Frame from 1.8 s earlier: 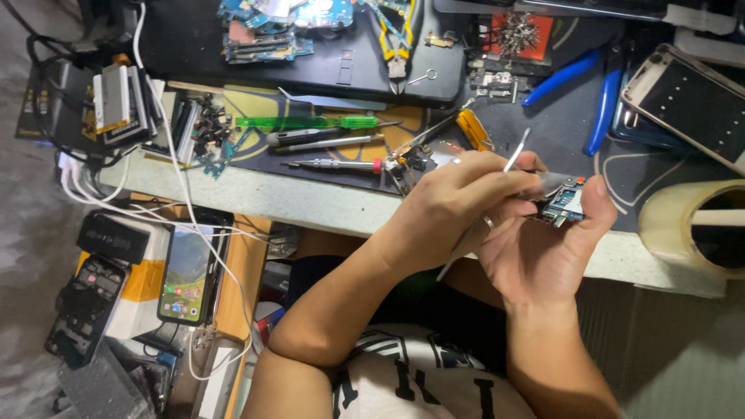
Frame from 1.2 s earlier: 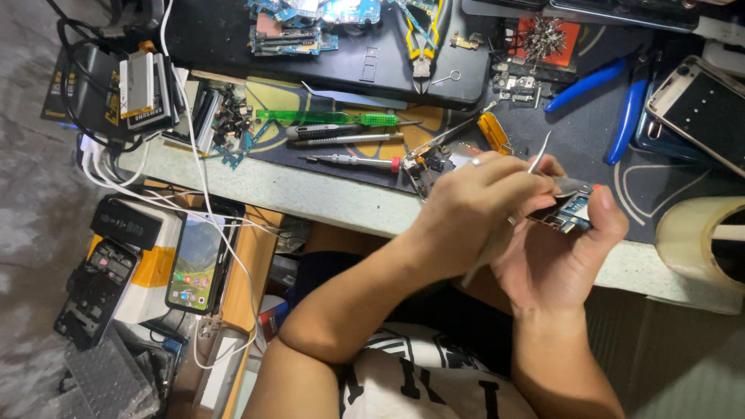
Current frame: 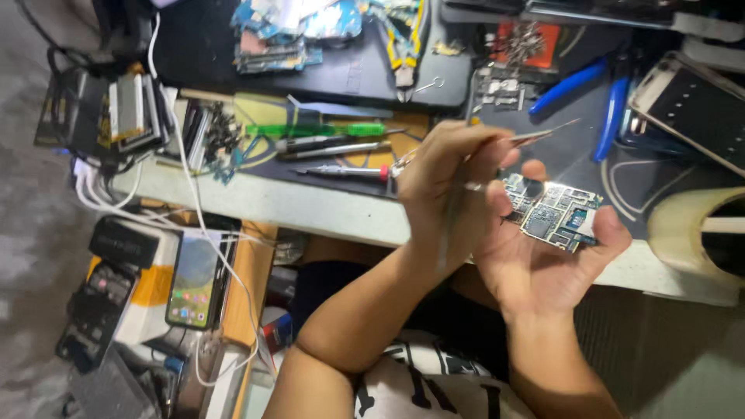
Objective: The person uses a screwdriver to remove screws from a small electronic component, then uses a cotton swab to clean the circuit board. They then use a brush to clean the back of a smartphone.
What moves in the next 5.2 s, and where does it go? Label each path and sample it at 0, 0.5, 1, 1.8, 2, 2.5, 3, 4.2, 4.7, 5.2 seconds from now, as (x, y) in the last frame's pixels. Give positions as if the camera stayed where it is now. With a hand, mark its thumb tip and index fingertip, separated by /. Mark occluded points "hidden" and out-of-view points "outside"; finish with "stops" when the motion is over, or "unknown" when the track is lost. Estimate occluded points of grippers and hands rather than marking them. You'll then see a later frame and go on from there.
blue phone circuit board: (552, 213) (562, 208) (553, 206) (551, 210) (552, 211) (546, 205) (548, 206) (550, 208) (555, 205) (401, 88)
thin metal pry tool: (451, 209) (432, 174) (445, 228) (507, 233) (508, 237) (486, 236) (474, 234) (491, 237) (506, 233) (371, 195)
thin silver shield sheet: (530, 136) (464, 146) (457, 159) stops
left hand: (499, 143)/(498, 134) (437, 169)/(450, 135) (463, 199)/(478, 168) (517, 234)/(543, 206) (515, 240)/(542, 205) (507, 239)/(524, 205) (504, 220)/(512, 195) (512, 229)/(529, 196) (512, 224)/(537, 206) (380, 139)/(377, 125)
right hand: (610, 210)/(531, 180) (639, 215)/(549, 156) (627, 218)/(549, 170) (611, 216)/(541, 173) (608, 213)/(538, 181) (612, 208)/(537, 160) (622, 204)/(537, 166) (623, 207)/(536, 166) (635, 204)/(545, 179) (557, 201)/(530, 157)

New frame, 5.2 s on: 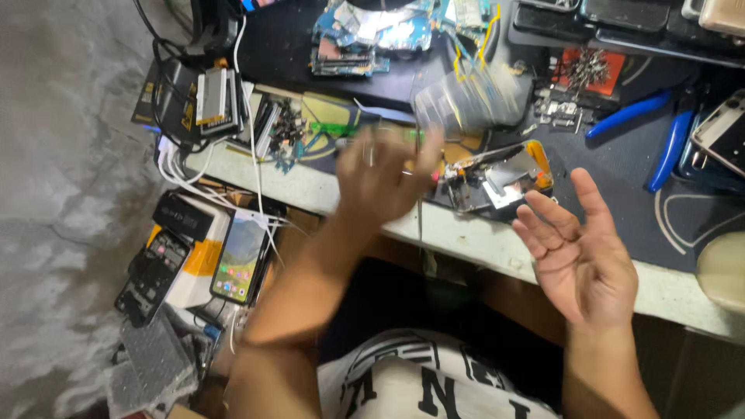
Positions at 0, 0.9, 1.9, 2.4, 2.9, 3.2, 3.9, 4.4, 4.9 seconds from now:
blue phone circuit board: (468, 102) (454, 6) stops
thin metal pry tool: (420, 198) (413, 209) (363, 217) (373, 204) (387, 202) (388, 203) (386, 193) (381, 210) (380, 198)
stripped phone frame with orange tape: (498, 180) (498, 180) (498, 180) (490, 192) (511, 185) (509, 191) (523, 180) outside hidden
left hand: (435, 147)/(436, 133) (399, 164)/(438, 191) (386, 160)/(395, 168) (405, 172)/(399, 180) (423, 176)/(415, 182) (428, 180)/(419, 179) (429, 180)/(416, 172) (429, 190)/(417, 180) (421, 190)/(411, 182)
right hand: (602, 226)/(578, 179) (586, 216)/(579, 164) (534, 212)/(576, 162) (500, 229)/(483, 159) (503, 211)/(501, 158) (502, 199)/(508, 163) (536, 184)/(543, 167) outside outside

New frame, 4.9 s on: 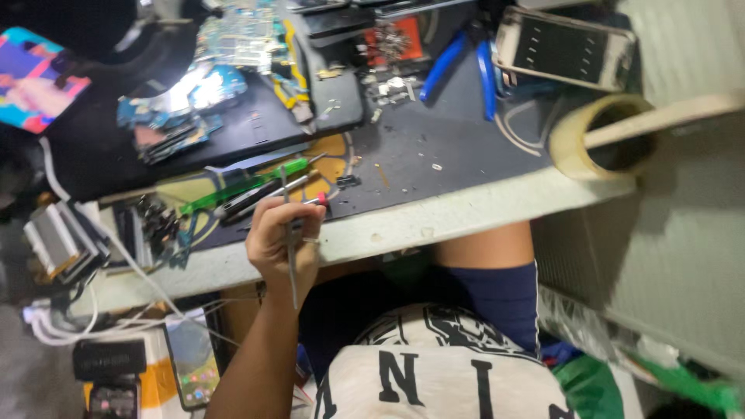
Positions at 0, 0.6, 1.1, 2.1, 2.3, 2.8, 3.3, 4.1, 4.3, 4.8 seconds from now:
thin metal pry tool: (289, 236) (307, 232) (311, 232) (328, 240) (333, 242) (332, 242) (333, 241) (337, 239) (318, 239) (287, 221)
bunch of small metal and plastic scraps: (392, 90) (392, 90) (392, 90) (384, 87) (391, 104) (384, 123) (383, 165) stops
left hand: (322, 207)/(308, 207) (335, 208)/(324, 206) (335, 205)/(329, 204) (347, 210)/(338, 209) (352, 214)/(344, 210) (350, 214)/(342, 210) (351, 215)/(343, 211) (343, 220)/(343, 203) (324, 225)/(323, 203) (290, 204)/(293, 189)
right hand: (628, 385)/(626, 362) (579, 334)/(574, 320) (564, 328)/(559, 318) (409, 110)/(410, 79) (415, 118)/(414, 101) (417, 125)/(410, 112) (438, 126)/(419, 125) (439, 163)/(428, 144) (465, 173)/(463, 156) (366, 214)/(337, 196)

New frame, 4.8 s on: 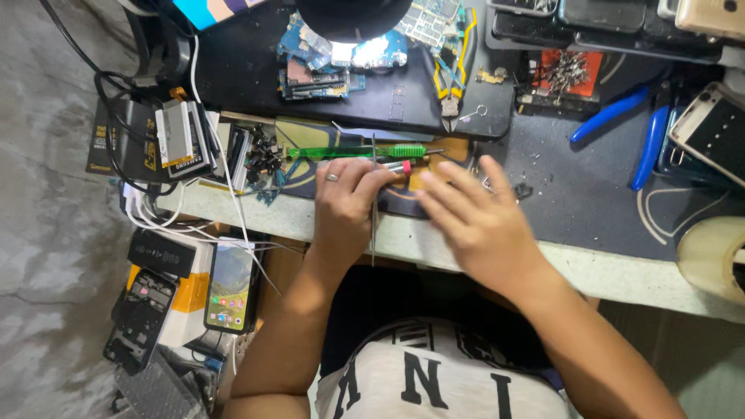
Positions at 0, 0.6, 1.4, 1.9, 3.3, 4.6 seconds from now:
bunch of small metal and plastic scraps: (512, 190) (512, 190) (512, 190) (512, 190) (485, 190) hidden
right hand: (446, 223)/(428, 195) (416, 250)/(408, 238) (388, 286)/(388, 221) (439, 261)/(445, 227) (477, 218)/(509, 148) (447, 220)/(451, 168)

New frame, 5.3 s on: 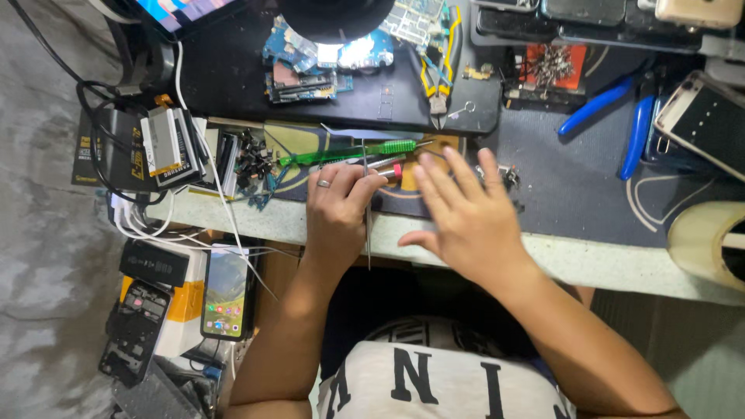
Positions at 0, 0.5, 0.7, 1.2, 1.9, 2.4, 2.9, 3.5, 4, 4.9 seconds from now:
thin metal pry tool: (367, 203) (366, 203) (365, 206) (367, 206) (365, 205) (366, 206) (367, 205) (369, 210) (377, 217) (404, 233)
gold smartphone shell with black panel: (708, 123) (708, 123) (708, 123) (708, 123) (708, 123) (708, 123) (708, 123) (719, 116) (706, 127) (504, 280)
left hand: (373, 188)/(381, 176) (372, 189)/(381, 177) (370, 188)/(379, 176) (370, 190)/(380, 178) (371, 189)/(381, 179) (372, 189)/(382, 177) (369, 190)/(381, 177) (375, 190)/(385, 178) (391, 203)/(396, 190) (420, 210)/(415, 209)
right hand: (405, 243)/(424, 172) (477, 263)/(545, 199) (479, 252)/(538, 179) (495, 246)/(551, 174) (481, 295)/(533, 242) (449, 297)/(485, 238) (506, 259)/(529, 217) (667, 164)/(674, 141) (676, 201)/(663, 176) (474, 332)/(455, 299)

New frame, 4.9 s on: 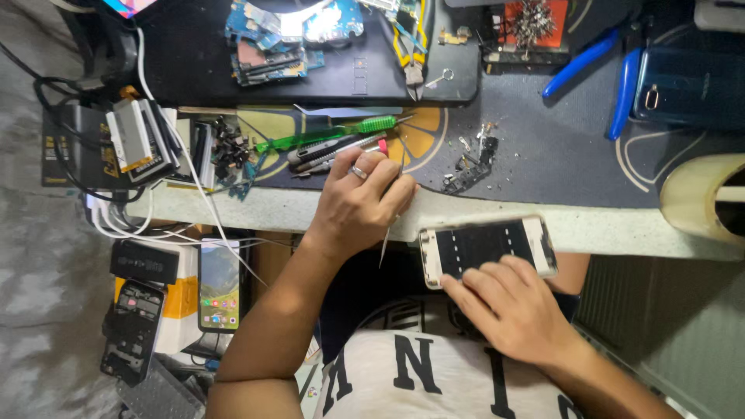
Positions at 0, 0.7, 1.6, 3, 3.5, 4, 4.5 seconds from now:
thin metal pry tool: (392, 213) (368, 284) (397, 277) (408, 257) stops
gold smartphone shell with black panel: (487, 250) (439, 249) (465, 258) (467, 221) stops
bunch of small metal and plastic scraps: (471, 164) (471, 164) (471, 164) (473, 174) (470, 183) (472, 192) (561, 205)
left hand: (407, 188)/(401, 187) (382, 269)/(389, 262) (401, 271)/(412, 260) (432, 253)/(424, 239) stops
right hand: (470, 307)/(448, 276) (515, 246)/(517, 211) (496, 258)/(497, 241) (465, 192)/(461, 147) (469, 201)/(464, 166) (468, 205)/(468, 188) (539, 220)/(540, 207)

